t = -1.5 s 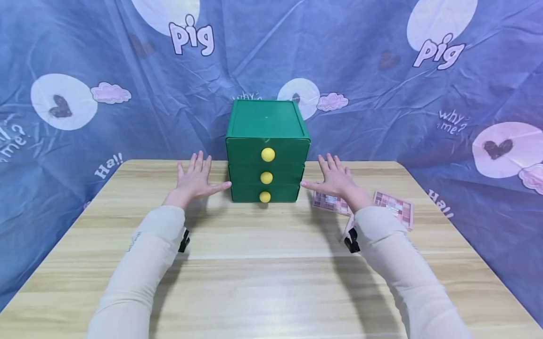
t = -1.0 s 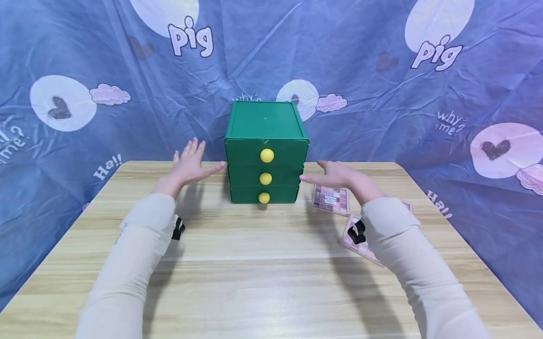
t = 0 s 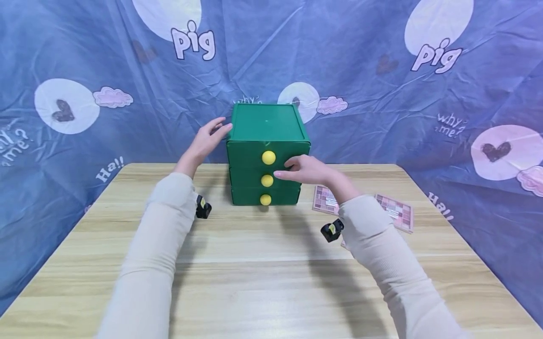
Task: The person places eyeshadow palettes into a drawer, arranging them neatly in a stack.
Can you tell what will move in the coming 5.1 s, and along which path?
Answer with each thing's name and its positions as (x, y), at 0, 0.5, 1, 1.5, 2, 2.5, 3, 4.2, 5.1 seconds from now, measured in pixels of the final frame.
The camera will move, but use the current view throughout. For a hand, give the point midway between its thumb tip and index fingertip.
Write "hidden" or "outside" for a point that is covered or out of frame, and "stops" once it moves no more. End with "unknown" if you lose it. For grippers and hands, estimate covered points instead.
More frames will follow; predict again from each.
green drawer with yellow knob: (268, 154) (268, 154) (268, 155) (268, 155) (269, 160) (270, 166) (271, 173) (272, 180) (273, 181)
right hand: (286, 171) (272, 168) (272, 159) (271, 160) (272, 167) (274, 177) (275, 186) (276, 205) (292, 221)

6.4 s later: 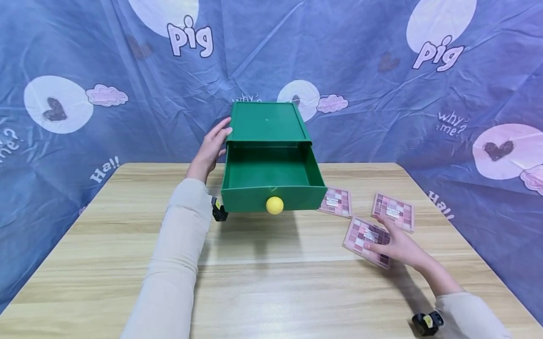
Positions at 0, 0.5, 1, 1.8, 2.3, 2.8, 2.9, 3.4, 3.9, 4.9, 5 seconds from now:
pink eyeshadow palette: (367, 241) (369, 241) (367, 241) (365, 239) (370, 217) (375, 183) (374, 178) (361, 155) (335, 140) (275, 156) (273, 159)
right hand: (379, 232) (388, 247) (386, 251) (389, 243) (396, 222) (401, 188) (400, 182) (387, 158) (360, 142) (298, 154) (295, 156)

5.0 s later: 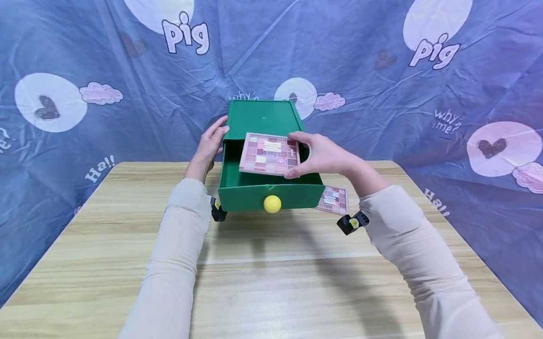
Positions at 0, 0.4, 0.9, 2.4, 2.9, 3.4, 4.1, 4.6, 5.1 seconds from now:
pink eyeshadow palette: (270, 155) (260, 163) (252, 172) (250, 175) stops
right hand: (292, 153) (282, 160) (272, 168) (266, 173) (275, 155) (317, 122) (347, 145) (341, 163) (344, 177)

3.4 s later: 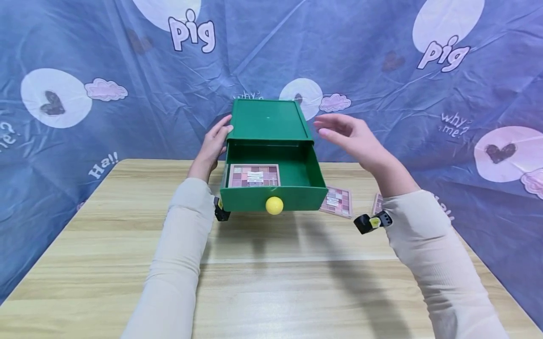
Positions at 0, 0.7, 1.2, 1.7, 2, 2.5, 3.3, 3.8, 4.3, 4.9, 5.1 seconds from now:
pink eyeshadow palette: (335, 202) (335, 202) (335, 202) (335, 202) (335, 202) (333, 201) (333, 200) (332, 208) (334, 217) (351, 200) (355, 189)
right hand: (324, 124) (353, 147) (346, 165) (348, 179) (345, 184) (342, 197) (345, 206) (351, 210) (353, 214) (371, 197) (377, 187)

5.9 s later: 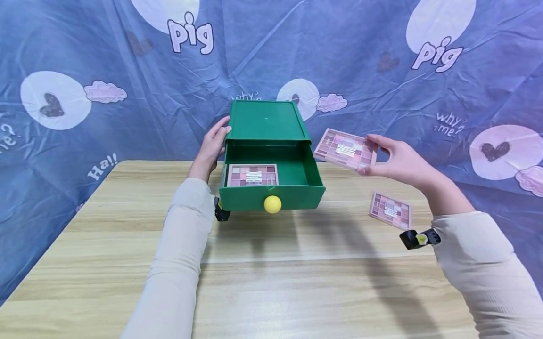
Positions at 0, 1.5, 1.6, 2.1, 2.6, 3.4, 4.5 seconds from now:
pink eyeshadow palette: (345, 150) (272, 163) (269, 165) (258, 172) (253, 175) stops
right hand: (371, 152) (293, 159) (290, 161) (278, 166) (270, 173) (270, 168) (376, 137)

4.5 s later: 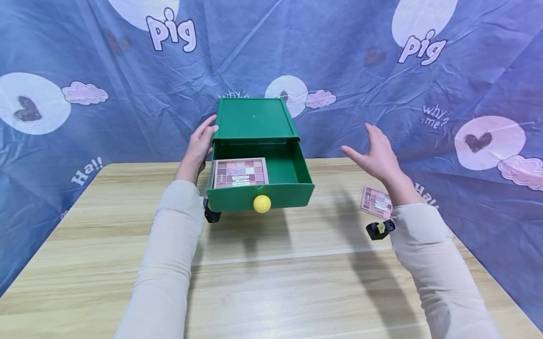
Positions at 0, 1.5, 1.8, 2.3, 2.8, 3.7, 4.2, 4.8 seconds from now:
pink eyeshadow palette: (378, 203) (378, 203) (377, 200) (378, 202) (376, 204) (371, 176) (359, 156) (342, 136)
right hand: (363, 133) (385, 197) (384, 205) (388, 209) (385, 210) (382, 183) (376, 163) (361, 141)

